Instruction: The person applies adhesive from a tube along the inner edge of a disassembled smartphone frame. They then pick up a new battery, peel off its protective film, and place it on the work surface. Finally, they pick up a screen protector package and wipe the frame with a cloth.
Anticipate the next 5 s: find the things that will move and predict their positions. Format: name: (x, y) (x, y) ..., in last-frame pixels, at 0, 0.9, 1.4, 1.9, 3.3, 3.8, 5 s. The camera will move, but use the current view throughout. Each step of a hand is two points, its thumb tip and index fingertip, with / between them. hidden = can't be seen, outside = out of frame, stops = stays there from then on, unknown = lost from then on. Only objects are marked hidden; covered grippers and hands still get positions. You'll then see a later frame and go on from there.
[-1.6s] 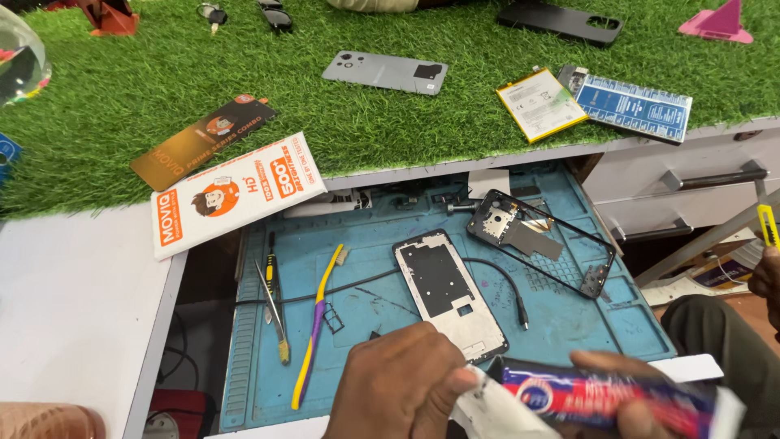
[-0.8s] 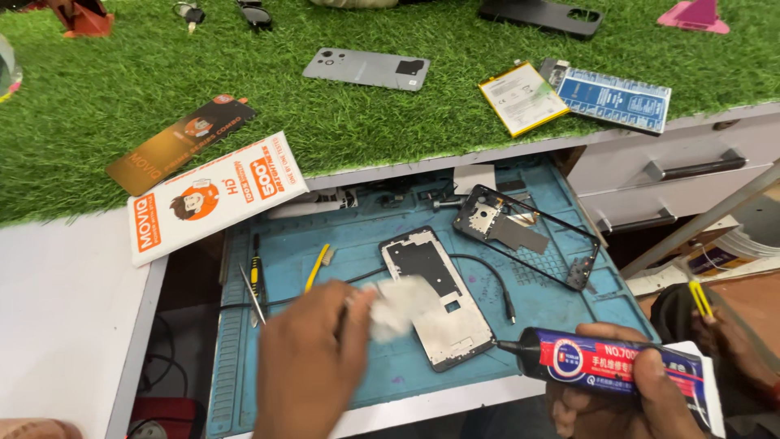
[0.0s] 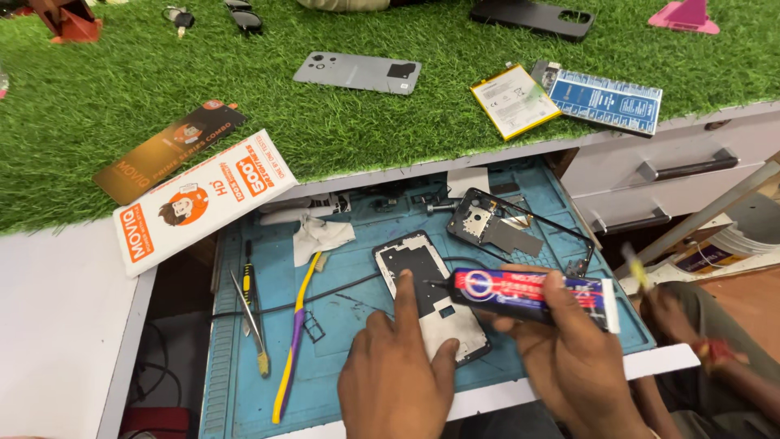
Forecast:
blue and red adhesive tube: (530, 294) (549, 274) (630, 311) (512, 395) (522, 415) (519, 417) (515, 398)
black phone frame with silver plate: (431, 301) (433, 317) (426, 305) (436, 309) (452, 319) stops
left hand: (449, 349)/(398, 272) (355, 309)/(363, 272) (318, 315)/(402, 263) (316, 332)/(416, 267) (329, 336)/(443, 275) (332, 337)/(445, 278) (329, 337)/(429, 257)
right hand: (556, 275)/(511, 282) (587, 264)/(527, 256) (680, 304)/(606, 280) (528, 404)/(502, 343) (530, 419)/(517, 367) (504, 414)/(510, 381) (522, 402)/(513, 352)

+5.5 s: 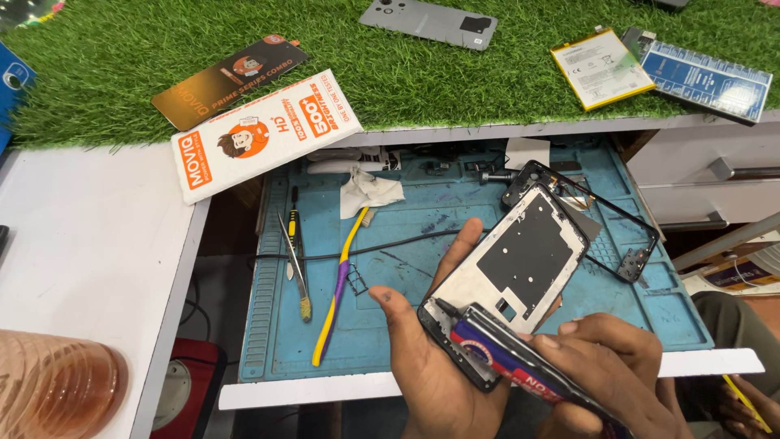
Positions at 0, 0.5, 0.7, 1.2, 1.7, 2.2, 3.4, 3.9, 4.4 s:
blue and red adhesive tube: (544, 379) (548, 378) (548, 377) (556, 371) (562, 364) (559, 372) (565, 358) (570, 349) (573, 348)
left hand: (365, 292)/(475, 227) (367, 295)/(478, 231) (363, 296)/(477, 228) (363, 297)/(477, 231) (360, 298)/(476, 230) (362, 299)/(478, 229) (354, 300)/(475, 229) stops
right hand: (551, 393)/(545, 345) (549, 383)/(544, 334) (558, 384)/(548, 329) (579, 394)/(562, 333) (592, 396)/(570, 331) (576, 385)/(558, 326) (588, 383)/(574, 318) (599, 377)/(585, 310) (593, 367)/(577, 290)

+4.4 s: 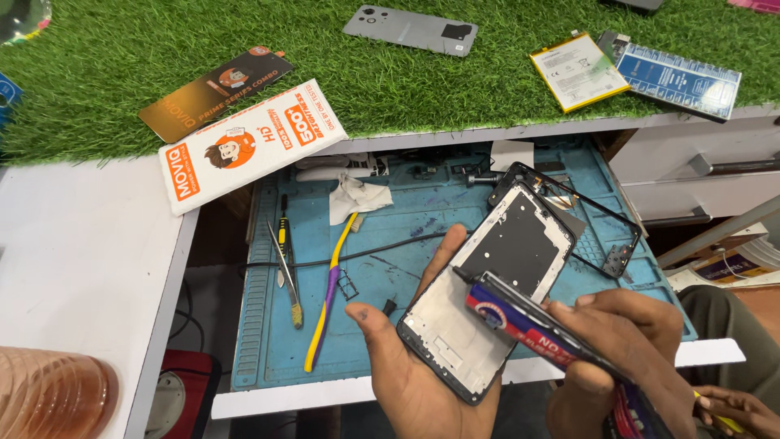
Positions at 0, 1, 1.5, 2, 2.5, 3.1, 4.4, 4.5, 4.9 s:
blue and red adhesive tube: (559, 344) (592, 298) (606, 281) (614, 275) (614, 278) (606, 280) (602, 290) stops
black phone frame with silver plate: (486, 290) (480, 302) (471, 313) stops
left hand: (342, 308)/(461, 232) (333, 315)/(453, 240) (323, 323)/(450, 247) (318, 332)/(447, 251) stops
right hand: (578, 362)/(564, 287) (606, 299)/(595, 263) (621, 277)/(612, 243) (632, 275)/(621, 239) (633, 274)/(616, 238) (624, 281)/(611, 242) (620, 299)/(601, 258) stops

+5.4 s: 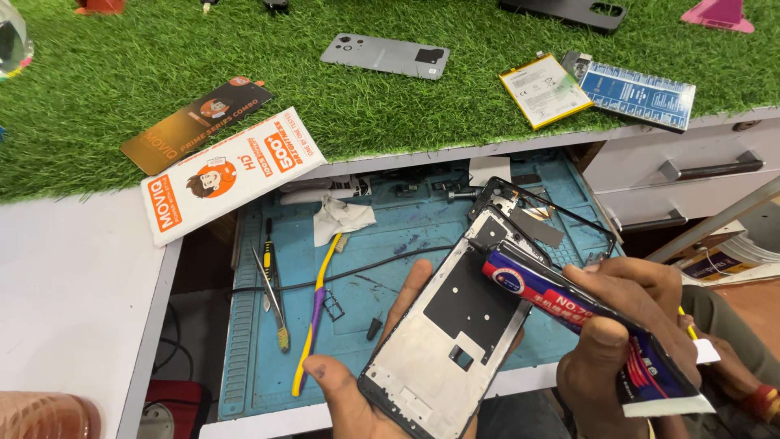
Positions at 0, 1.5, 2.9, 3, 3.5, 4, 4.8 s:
blue and red adhesive tube: (578, 313) (571, 334) (551, 362) (558, 352) (550, 362) (548, 363) (542, 373)
right hand: (601, 322)/(580, 272) (598, 341)/(568, 291) (571, 369)/(550, 298) (599, 362)/(566, 292) (557, 384)/(537, 310) (587, 387)/(558, 318) (575, 395)/(544, 322)

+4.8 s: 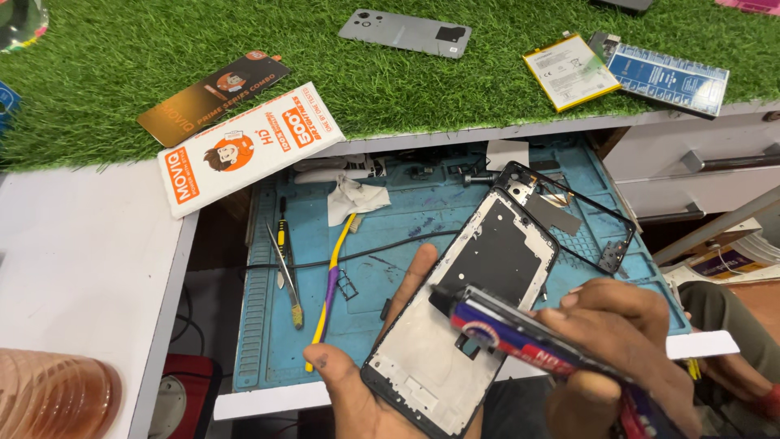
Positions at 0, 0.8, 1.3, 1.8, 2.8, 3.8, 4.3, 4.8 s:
blue and red adhesive tube: (555, 359) (637, 174) (585, 188) (606, 199) (566, 315) (567, 355) (564, 350) (563, 357)
black phone frame with silver plate: hidden (461, 317) (514, 361) (487, 366) (478, 337) (494, 342) stops
right hand: (589, 380)/(557, 308) (691, 182)/(607, 167) (619, 196)/(564, 200) (656, 192)/(568, 185) (615, 283)/(542, 286) (609, 374)/(557, 304) (603, 366)/(556, 305) (606, 377)/(558, 318)

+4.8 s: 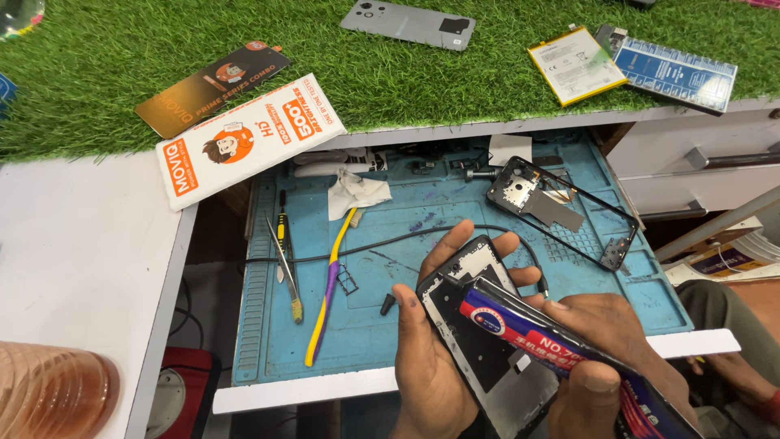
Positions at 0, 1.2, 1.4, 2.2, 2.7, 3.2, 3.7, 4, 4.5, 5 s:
blue and red adhesive tube: (563, 354) (557, 361) (558, 356) (548, 366) (557, 366) (556, 375) (677, 344) (621, 335) (599, 337) (590, 340)
left hand: (391, 287)/(465, 226) (392, 285)/(470, 223) (390, 288)/(468, 225) (390, 287)/(467, 224) (391, 289)/(469, 227) (389, 291)/(470, 225) (377, 277)/(450, 226) (372, 288)/(455, 230) (372, 296)/(456, 239) (374, 298)/(457, 240)
right hand: (607, 374)/(559, 315) (595, 386)/(549, 312) (610, 388)/(561, 322) (581, 387)/(539, 314) (610, 392)/(557, 327) (602, 390)/(559, 327) (699, 373)/(637, 328) (670, 331)/(614, 274) (631, 353)/(614, 325) (624, 334)/(591, 284)

